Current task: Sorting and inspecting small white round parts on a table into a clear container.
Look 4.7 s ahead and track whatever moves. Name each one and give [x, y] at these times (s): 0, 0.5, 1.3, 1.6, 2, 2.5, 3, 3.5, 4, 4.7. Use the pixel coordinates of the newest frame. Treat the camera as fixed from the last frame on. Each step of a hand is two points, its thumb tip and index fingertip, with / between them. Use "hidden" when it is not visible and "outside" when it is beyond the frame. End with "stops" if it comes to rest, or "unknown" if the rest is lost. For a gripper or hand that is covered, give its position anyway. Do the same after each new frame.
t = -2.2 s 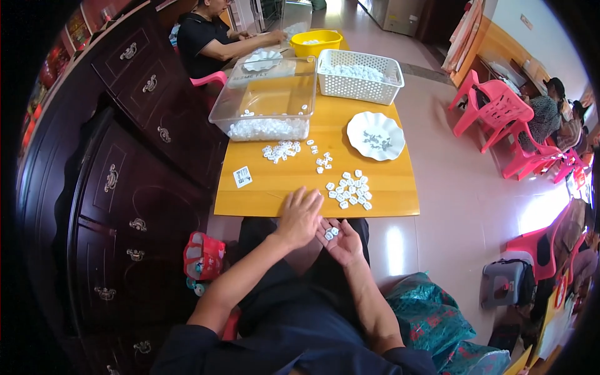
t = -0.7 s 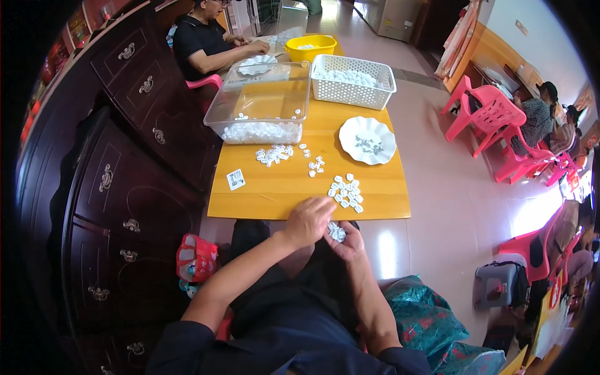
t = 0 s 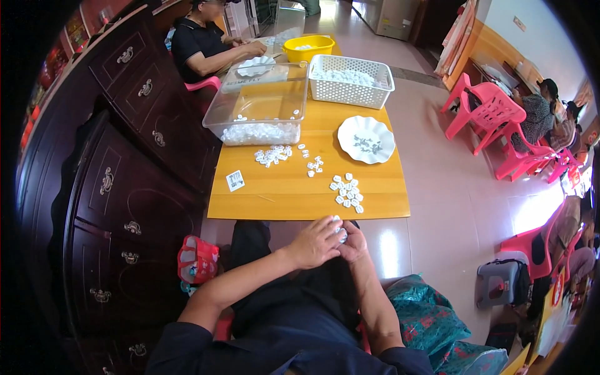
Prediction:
handful of white round parts: [340, 233] [340, 240] [363, 224] [387, 120] hidden hidden hidden hidden hidden hidden
handful of white round parts: [348, 192] [348, 192] [348, 192] [348, 192] [348, 192] [344, 186] [357, 220] [360, 230] [354, 234] [359, 253]
left hand: [339, 253]/[344, 230] [344, 230]/[348, 205] [315, 227]/[318, 207] [309, 230]/[311, 210] [306, 225]/[309, 213] [361, 228]/[368, 199] [366, 243]/[371, 219] [364, 215]/[366, 189] [361, 220]/[363, 192] [358, 255]/[366, 241]
right hand: [346, 219]/[334, 215] [346, 221]/[335, 218] [374, 209]/[358, 201] [397, 109]/[381, 103] [383, 89]/[369, 90] [371, 230]/[347, 236] [370, 216]/[357, 209] [366, 219]/[354, 215] [357, 220]/[346, 216] [358, 231]/[348, 228]

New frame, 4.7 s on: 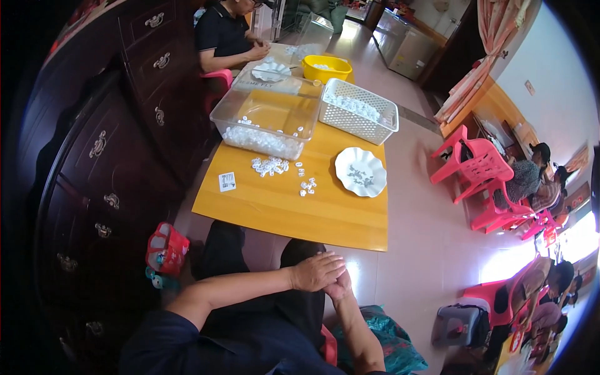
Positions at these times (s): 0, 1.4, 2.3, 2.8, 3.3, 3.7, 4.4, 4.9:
handful of white round parts: [334, 277] [385, 116] hidden hidden hidden hidden hidden hidden
left hand: [334, 279]/[343, 268] [252, 267]/[251, 263] stops
right hand: [335, 256]/[327, 252] [385, 111]/[383, 103] [357, 97]/[352, 97] [285, 183]/[277, 164] [280, 178]/[274, 162] [293, 183]/[284, 165] [285, 171]/[280, 160] [298, 179]/[292, 172]

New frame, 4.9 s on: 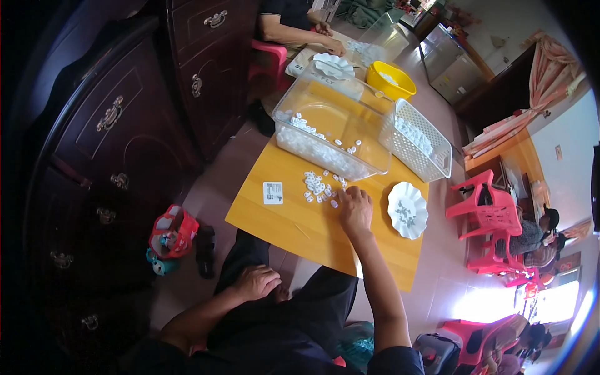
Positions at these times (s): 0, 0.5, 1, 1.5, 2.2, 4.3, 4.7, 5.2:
left hand: [280, 281]/[277, 278] [280, 282]/[276, 280] [279, 281]/[275, 279] [279, 280]/[276, 278] [274, 279]/[272, 277] [323, 142]/[329, 130] [327, 176]/[345, 155] [343, 186]/[359, 166]
right hand: [344, 202]/[340, 193] [345, 225]/[340, 212] [362, 223]/[366, 213] [356, 214]/[364, 202] [360, 149]/[365, 139] [360, 191]/[374, 171] stops

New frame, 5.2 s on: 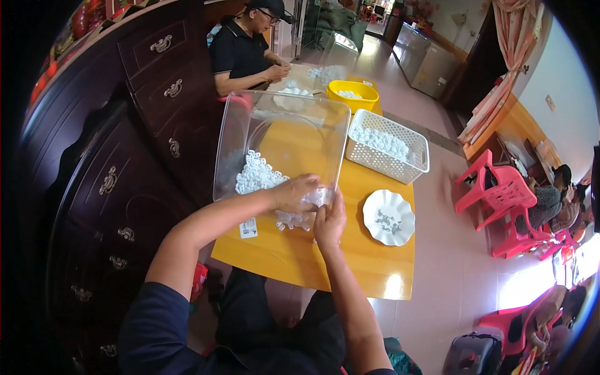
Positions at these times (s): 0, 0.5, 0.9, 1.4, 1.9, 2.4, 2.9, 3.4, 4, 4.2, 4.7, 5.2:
clear plastic container: [282, 153] [284, 151] [285, 150] [285, 148] [285, 147] [286, 146] [288, 146] [292, 152] [296, 154] [288, 156] [289, 159] [293, 158]
handful of white round parts: [317, 196] [315, 198] [316, 199] [313, 198] [310, 196] [312, 191] [309, 173] [270, 172] [305, 224] [304, 230] [311, 229] [315, 230]
left hand: [314, 209]/[326, 186] [315, 208]/[318, 197] [314, 208]/[316, 199] [314, 209]/[313, 202] [314, 207]/[315, 203] [314, 201]/[315, 197] [318, 174]/[312, 174] [278, 150]/[282, 160] [309, 220]/[309, 227] [313, 227]/[310, 229] [319, 233]/[315, 228] [324, 240]/[318, 229]
right hand: [326, 208]/[335, 185] [325, 202]/[335, 181] [326, 201]/[336, 180] [326, 200]/[336, 180] [325, 197]/[335, 180] [326, 196]/[335, 179] [327, 192]/[336, 176] [328, 187]/[337, 176] [341, 173]/[345, 161] [337, 175]/[341, 164] [343, 169]/[346, 160] [348, 172]/[351, 161]

